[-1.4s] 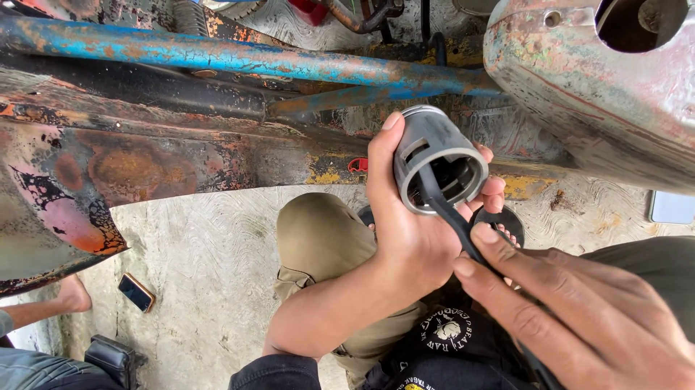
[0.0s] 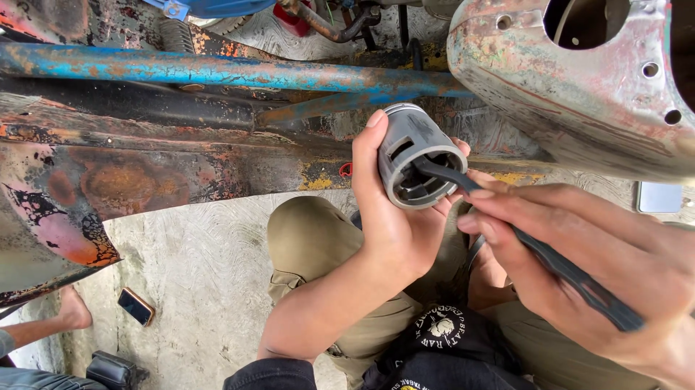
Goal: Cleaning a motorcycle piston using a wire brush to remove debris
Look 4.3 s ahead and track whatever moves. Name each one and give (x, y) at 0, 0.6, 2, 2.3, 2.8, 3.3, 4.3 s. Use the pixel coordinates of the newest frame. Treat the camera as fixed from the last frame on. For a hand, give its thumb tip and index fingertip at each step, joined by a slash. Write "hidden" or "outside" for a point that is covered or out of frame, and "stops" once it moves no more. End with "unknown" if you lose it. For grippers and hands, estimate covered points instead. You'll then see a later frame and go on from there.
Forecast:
gray metal piston: (419, 155) (419, 166) (416, 161) (412, 160) (409, 166) (392, 155) (400, 163)
black-handled wire brush: (523, 238) (519, 266) (492, 255) (509, 258) (517, 272) (499, 261) (485, 271)
left hand: (377, 117)/(421, 129) (380, 129)/(427, 136) (378, 122)/(440, 143) (375, 121)/(437, 142) (369, 130)/(422, 137) (347, 115)/(407, 134) (355, 126)/(416, 147)
right hand: (495, 230)/(475, 199) (482, 255)/(472, 226) (500, 294)/(480, 265) (517, 305)/(496, 267) (485, 283)/(461, 228) (493, 297)/(471, 255) (495, 318)/(477, 287)

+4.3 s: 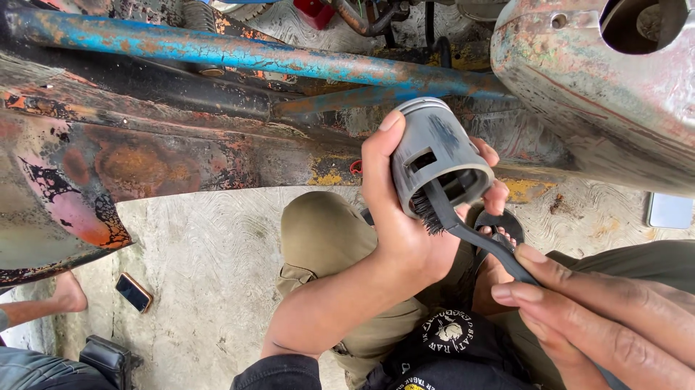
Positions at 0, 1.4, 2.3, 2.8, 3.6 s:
gray metal piston: (439, 158) (446, 168) (457, 169) (447, 162) (451, 160)
black-handled wire brush: (521, 273) (545, 274) (546, 276) (558, 274) (552, 269)
left hand: (394, 118)/(457, 143) (403, 127)/(468, 154) (417, 131)/(476, 144) (408, 122)/(467, 140) (411, 118)/(468, 141)
right hand: (530, 322)/(514, 289) (540, 303)/(519, 261) (525, 274)/(510, 237) (539, 289)/(520, 242) (533, 290)/(521, 247)

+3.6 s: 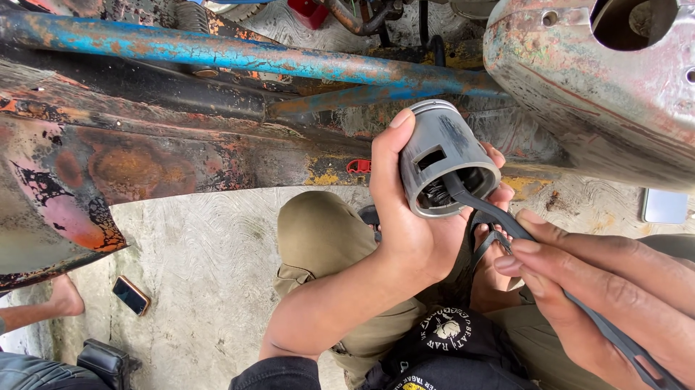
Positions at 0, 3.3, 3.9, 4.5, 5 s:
gray metal piston: (446, 158) (480, 141) (473, 151) (490, 165) (487, 166)
black-handled wire brush: (548, 265) hidden (598, 227) (608, 233) (616, 242)
left hand: (405, 116)/(464, 138) (483, 135)/(487, 109) (495, 166)/(471, 107) (527, 208)/(491, 109) (522, 213)/(490, 115)

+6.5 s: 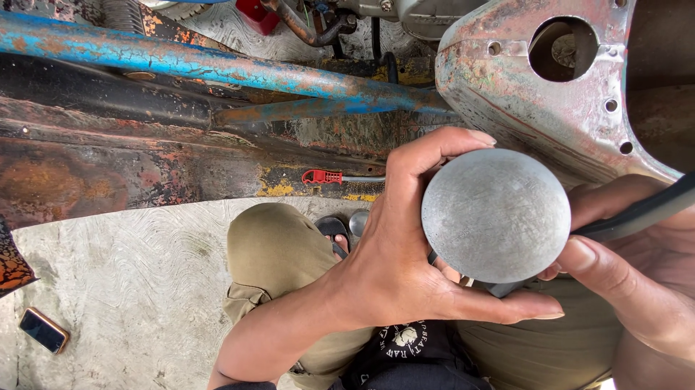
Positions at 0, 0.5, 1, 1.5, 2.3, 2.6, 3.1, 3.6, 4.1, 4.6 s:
gray metal piston: (495, 216) (478, 212) (457, 209) (438, 197) (428, 195) (426, 193) (418, 193) (425, 197) (427, 203) (430, 196)
black-handled wire brush: (603, 230) (603, 237) (597, 244) (583, 270) (592, 246) (592, 247) (593, 245) (582, 262) (589, 257) (580, 255)
left hand: (539, 314)/(461, 137) (539, 313)/(467, 136) (530, 327)/(451, 137) (454, 258)/(434, 140) (449, 247)/(419, 137) (447, 246)/(415, 134) (436, 247)/(411, 138) (447, 254)/(412, 138) (451, 270)/(412, 141) (447, 233)/(426, 137)
right hand: (572, 248)/(559, 228) (577, 251)/(566, 226) (595, 253)/(595, 230) (542, 279)/(537, 255) (625, 258)/(591, 227) (624, 255)/(601, 229) (623, 249)/(604, 234) (598, 273)/(583, 239) (614, 268)/(595, 242) (597, 267)/(582, 234)

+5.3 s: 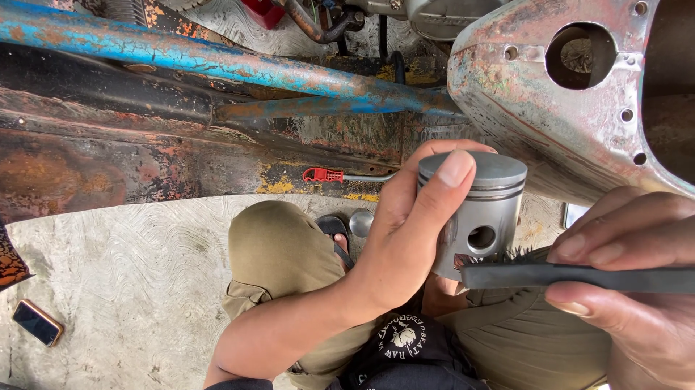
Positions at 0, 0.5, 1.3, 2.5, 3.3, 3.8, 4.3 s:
gray metal piston: (480, 214) (477, 210) (471, 203) (476, 207) (468, 200) (467, 200) (451, 201)
black-handled wire brush: (586, 277) (571, 270) (568, 260) (574, 260) (571, 263) (576, 270) (579, 280)
left hand: (463, 166)/(494, 168) (460, 147)/(497, 173) (458, 145)/(485, 163) (459, 144)/(478, 178) (443, 133)/(481, 209) (442, 144)/(472, 157) (442, 194)/(450, 140)
right hand: (554, 296)/(606, 259) (540, 291)/(577, 248) (566, 273)/(591, 240) (572, 272)/(598, 242) (555, 281)/(603, 262) (572, 282)/(595, 265) (571, 291)/(594, 274)

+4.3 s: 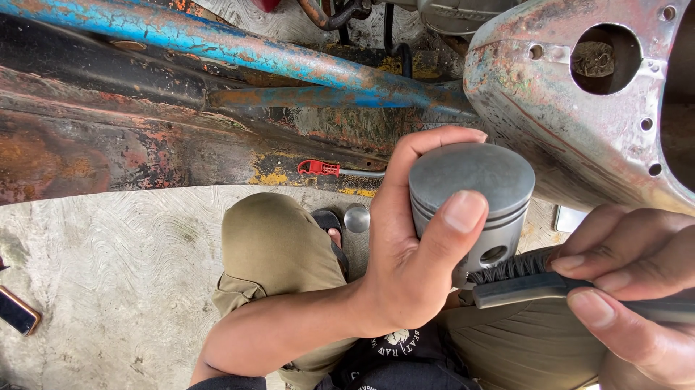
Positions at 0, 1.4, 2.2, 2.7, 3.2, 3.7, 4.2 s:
gray metal piston: (474, 208) (459, 209) (476, 213) (481, 218) (471, 214) (462, 207) (466, 211)
black-handled wire brush: (592, 291) (589, 310) (592, 313) (593, 314) (590, 310) (591, 302) (592, 302)
left hand: (469, 201)/(472, 142) (444, 216)/(455, 141) (471, 224)/(471, 146) (489, 248)/(474, 150) (472, 243)/(458, 146) (464, 240)/(446, 142) (471, 264)/(445, 144)
right hand: (582, 301)/(609, 286) (559, 326)/(600, 307) (556, 329)/(592, 313) (561, 325)/(599, 315) (560, 323)/(601, 310) (562, 310)/(596, 297) (565, 311)/(600, 293)

